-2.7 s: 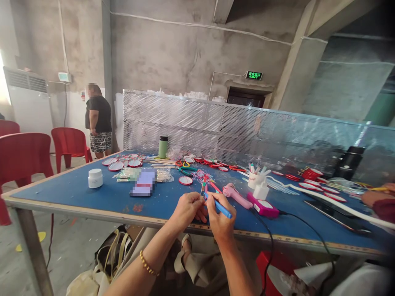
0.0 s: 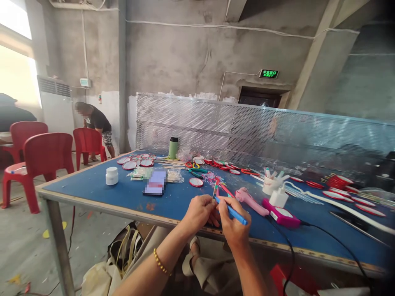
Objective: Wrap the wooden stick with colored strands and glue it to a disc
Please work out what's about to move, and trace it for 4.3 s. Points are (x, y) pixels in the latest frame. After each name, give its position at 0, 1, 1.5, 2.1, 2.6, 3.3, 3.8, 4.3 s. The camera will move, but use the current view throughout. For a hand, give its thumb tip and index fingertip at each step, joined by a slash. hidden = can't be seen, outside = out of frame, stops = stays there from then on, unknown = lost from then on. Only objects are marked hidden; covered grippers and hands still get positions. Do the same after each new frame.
blue marker: (232, 210) (235, 213) (234, 214) (231, 213) (275, 224) (226, 196) stops
wooden stick with colored bands: (214, 192) (213, 192) (213, 192) (213, 192) (211, 191) (198, 193) stops
left hand: (219, 203)/(216, 211) (220, 203)/(217, 211) (221, 202)/(217, 209) (218, 203)/(214, 211) (217, 201)/(212, 204) (200, 201)/(195, 197) (197, 201)/(197, 201) (200, 200)/(201, 199)
right hand: (222, 200)/(218, 202) (225, 201)/(221, 204) (225, 202)/(220, 204) (221, 202)/(216, 204) (258, 210)/(253, 206) (232, 191)/(225, 195) (231, 187)/(223, 189) (226, 214)/(217, 217)

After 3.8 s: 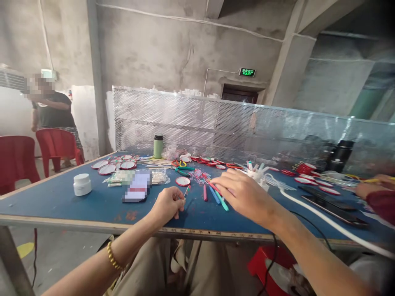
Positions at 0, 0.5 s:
right hand: (217, 184)/(209, 187) (213, 212)/(205, 217)

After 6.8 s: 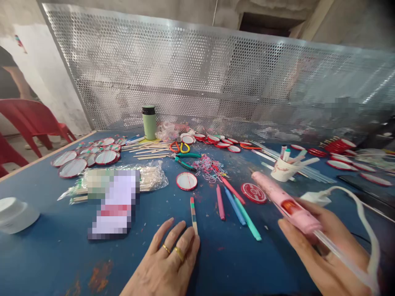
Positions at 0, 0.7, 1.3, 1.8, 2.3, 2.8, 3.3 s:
pink hot glue gun: (287, 206) (251, 224) (238, 226) stops
left hand: (200, 276)/(199, 237) (200, 278)/(199, 238) (202, 293)/(199, 241) (202, 294)/(198, 240) (199, 293)/(198, 240) (197, 286)/(199, 240) (194, 277)/(198, 241)
right hand: (281, 220)/(285, 202) (244, 240)/(230, 222) (237, 243)/(229, 226) (237, 243)/(228, 228) (234, 242)/(224, 229) (238, 246)/(229, 228) (237, 246)/(226, 226)

